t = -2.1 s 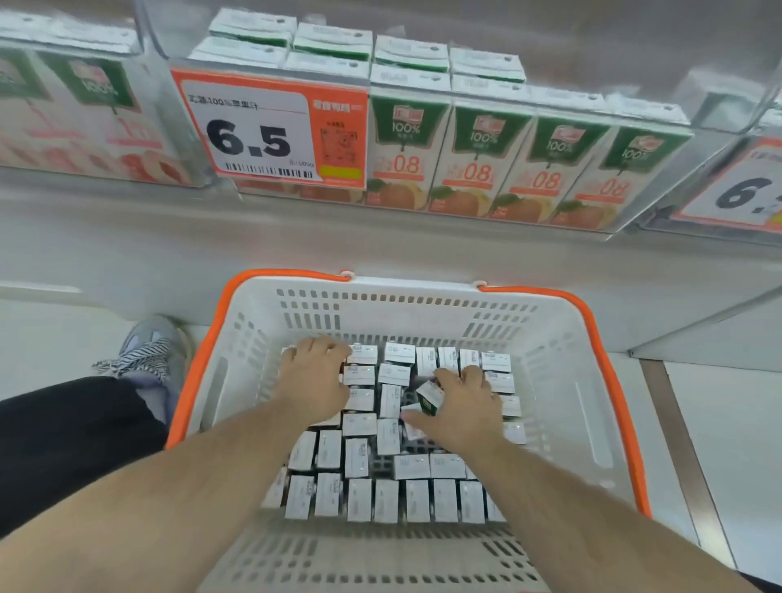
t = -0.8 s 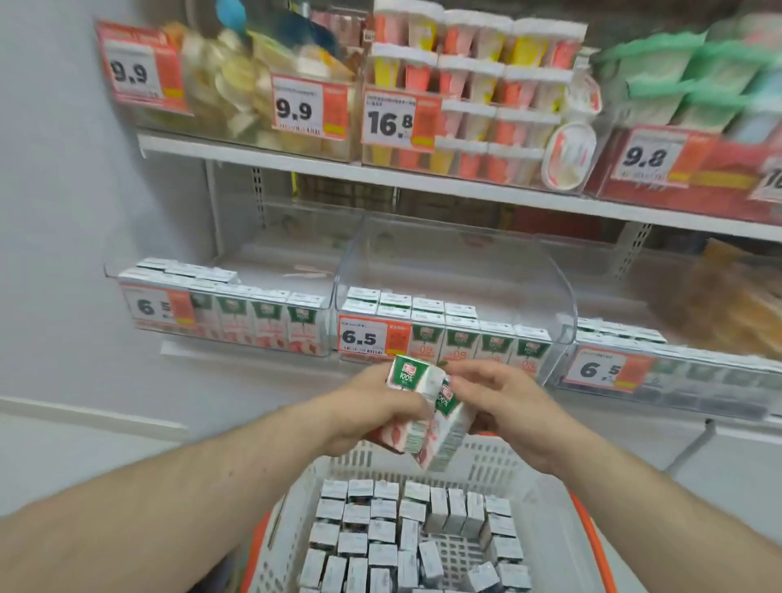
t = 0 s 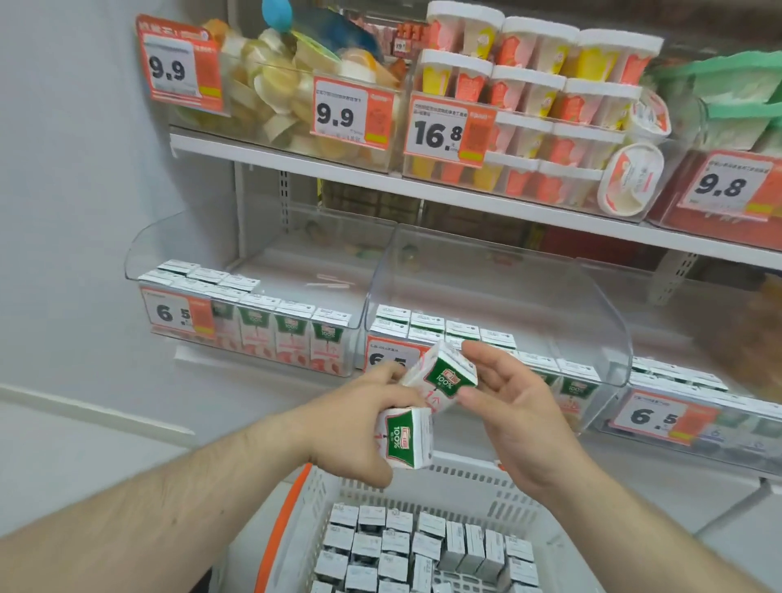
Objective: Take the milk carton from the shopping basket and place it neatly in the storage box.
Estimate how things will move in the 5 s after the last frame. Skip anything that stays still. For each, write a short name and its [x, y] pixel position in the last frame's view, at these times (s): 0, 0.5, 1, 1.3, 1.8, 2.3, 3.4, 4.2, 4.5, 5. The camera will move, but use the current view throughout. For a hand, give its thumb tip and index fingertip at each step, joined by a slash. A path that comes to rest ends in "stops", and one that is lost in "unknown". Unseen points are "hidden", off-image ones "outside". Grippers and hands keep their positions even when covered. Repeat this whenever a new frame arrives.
green and white peach juice carton: [437, 377] [296, 255] [279, 287] [273, 293] hidden hidden [269, 289] stops
green and white peach juice carton: [404, 437] [277, 311] [264, 321] [269, 327] [264, 311] [277, 283] [303, 299] stops
left hand: [389, 472]/[421, 434] [278, 347]/[302, 281] [276, 349]/[272, 312] [279, 356]/[277, 324] [276, 336]/[277, 290] [301, 315]/[280, 267] [308, 339]/[269, 313] [358, 496]/[359, 458] [360, 546]/[355, 515] [378, 573]/[383, 552]
right hand: [449, 401]/[460, 352] [288, 249]/[293, 242] [269, 287]/[272, 292] [274, 291]/[272, 298] [262, 244]/[268, 252] [258, 299]/[250, 272] [307, 291]/[298, 299] [431, 472]/[423, 484] [434, 563]/[443, 562] outside/[440, 539]

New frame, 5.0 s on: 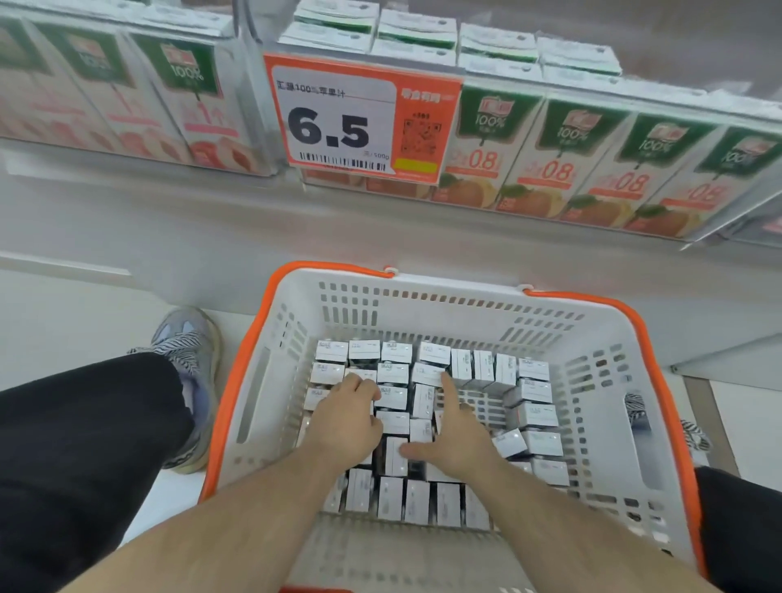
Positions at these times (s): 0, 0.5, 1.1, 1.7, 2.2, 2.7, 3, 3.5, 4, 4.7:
purple and white grape juice carton: hidden hidden [480, 414] [568, 294] [668, 226] [751, 244] [761, 249] [750, 250] outside outside
green and white peach juice carton: hidden hidden [445, 387] [427, 271] [528, 352] [613, 367] [601, 384] [605, 372] outside outside
left hand: [373, 409]/[379, 387] [364, 448]/[377, 426] [468, 449]/[449, 360] [515, 352]/[562, 274] [549, 423]/[569, 370] [638, 455]/[660, 410] [629, 465]/[696, 392] [649, 436]/[632, 350] outside outside
right hand: [394, 449]/[444, 369] [399, 451]/[448, 396] [455, 408]/[460, 390] [577, 271]/[587, 256] [652, 277]/[637, 217] [738, 226]/outside [714, 320]/outside outside/[757, 214] outside outside

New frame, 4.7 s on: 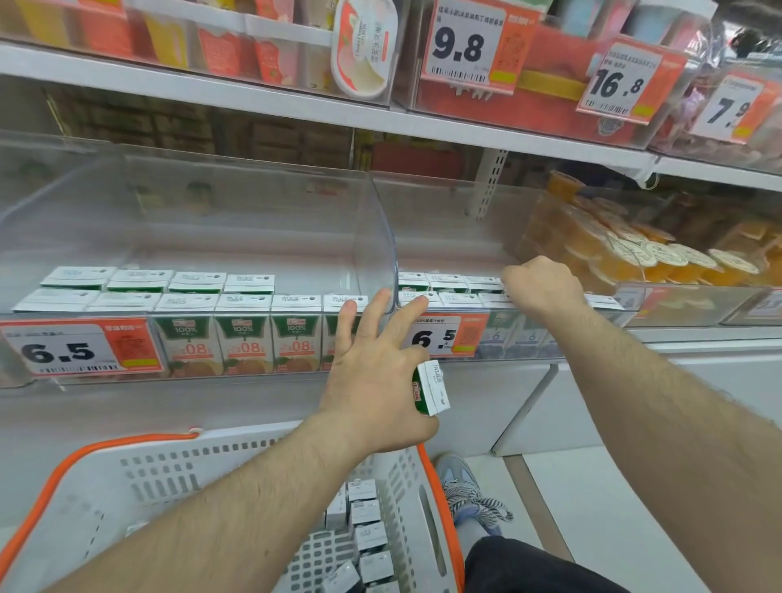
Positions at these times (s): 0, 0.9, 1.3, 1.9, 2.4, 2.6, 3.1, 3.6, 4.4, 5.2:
green and white peach juice carton: [429, 389] [286, 411] [205, 379] outside outside outside outside outside stops
green and white peach juice carton: hidden hidden hidden hidden hidden hidden hidden outside hidden [316, 536]
left hand: [437, 412]/[432, 362] [320, 383]/[319, 394] [141, 423]/[177, 373] outside outside outside outside [65, 478]/[69, 484] [238, 590]/[265, 538] [256, 581]/[262, 557]
right hand: [520, 274]/[521, 286] [249, 359]/[254, 401] [193, 351]/[170, 372] outside outside outside outside [77, 419]/[76, 436] [315, 564]/[323, 562] [330, 521]/[317, 532]

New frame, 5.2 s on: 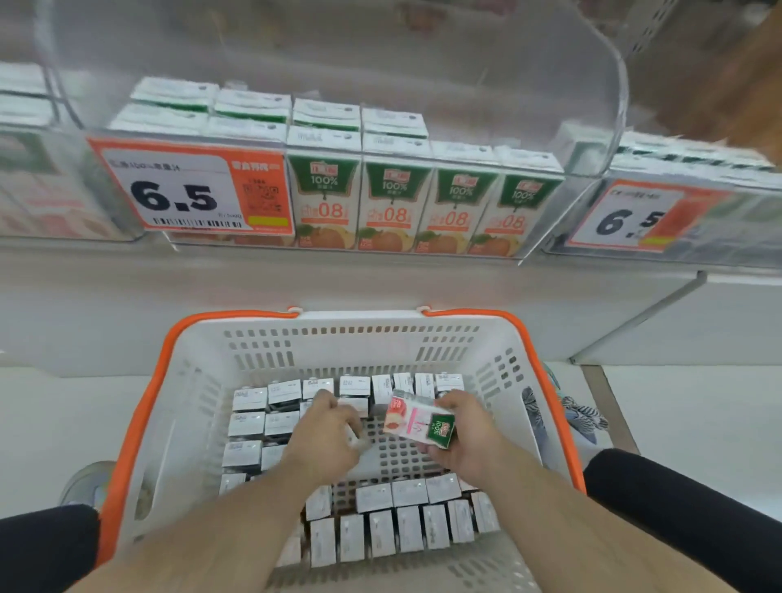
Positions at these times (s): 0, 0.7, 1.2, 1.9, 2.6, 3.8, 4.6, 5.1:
green and white peach juice carton: [419, 421] [431, 372] [239, 323] hidden outside outside stops
green and white peach juice carton: [354, 437] [267, 297] [72, 269] outside outside outside outside outside
left hand: [359, 450]/[363, 430] [281, 231]/[301, 263] [26, 108]/[154, 209] outside outside unknown
right hand: [432, 408]/[418, 416] [467, 288]/[401, 362] [255, 339]/[295, 217] unknown

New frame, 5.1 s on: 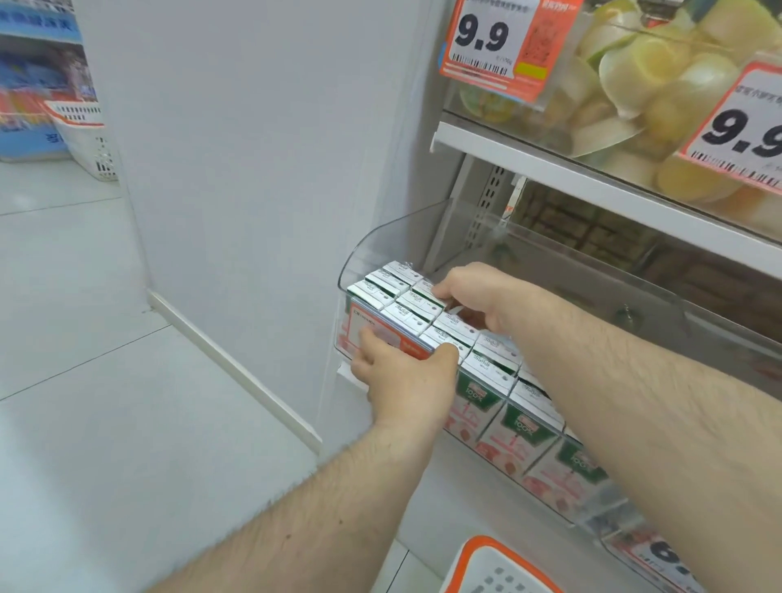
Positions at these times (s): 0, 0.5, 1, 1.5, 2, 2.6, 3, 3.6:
left hand: [446, 343]/[383, 320] [484, 369]/[406, 363] outside outside outside outside outside outside
right hand: [436, 296]/[434, 302] [464, 297]/[468, 310] outside outside outside outside outside outside

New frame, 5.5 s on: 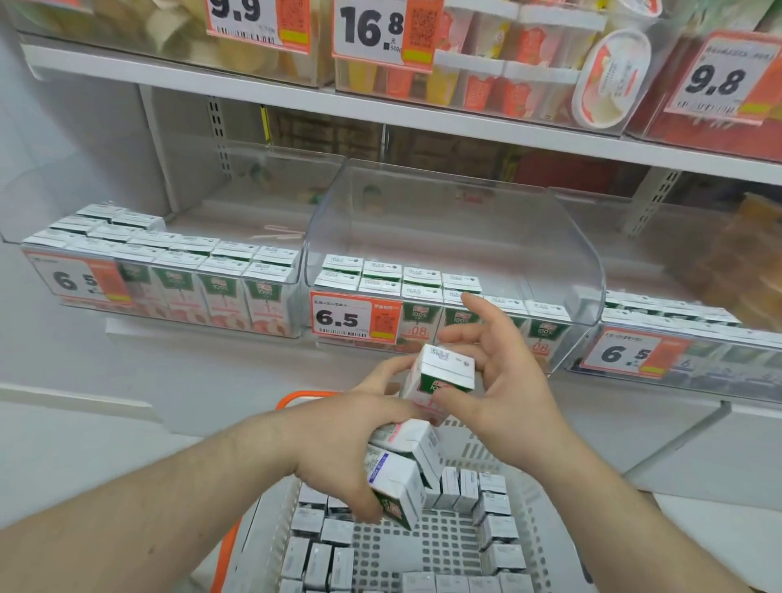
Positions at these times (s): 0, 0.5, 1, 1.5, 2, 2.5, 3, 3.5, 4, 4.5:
green and white peach juice carton: [437, 379] [412, 350] [298, 257] [206, 164] [181, 222] [182, 229] [178, 226] [178, 226] [178, 226] hidden
green and white peach juice carton: hidden hidden [275, 335] [66, 235] [72, 236] [91, 236] [144, 236] [339, 281] [439, 347] [622, 351]
purple and white grape juice carton: hidden hidden [279, 380] [105, 299] [106, 297] [126, 292] [176, 298] [359, 334] [541, 350] [744, 292]
right hand: [435, 395]/[457, 298] [416, 397]/[435, 309] [267, 270]/[292, 245] [194, 149]/[213, 141] [151, 221]/[187, 223] [181, 230]/[192, 253] [172, 152]/[181, 170] [318, 300]/[372, 260] [553, 320]/[550, 318] outside

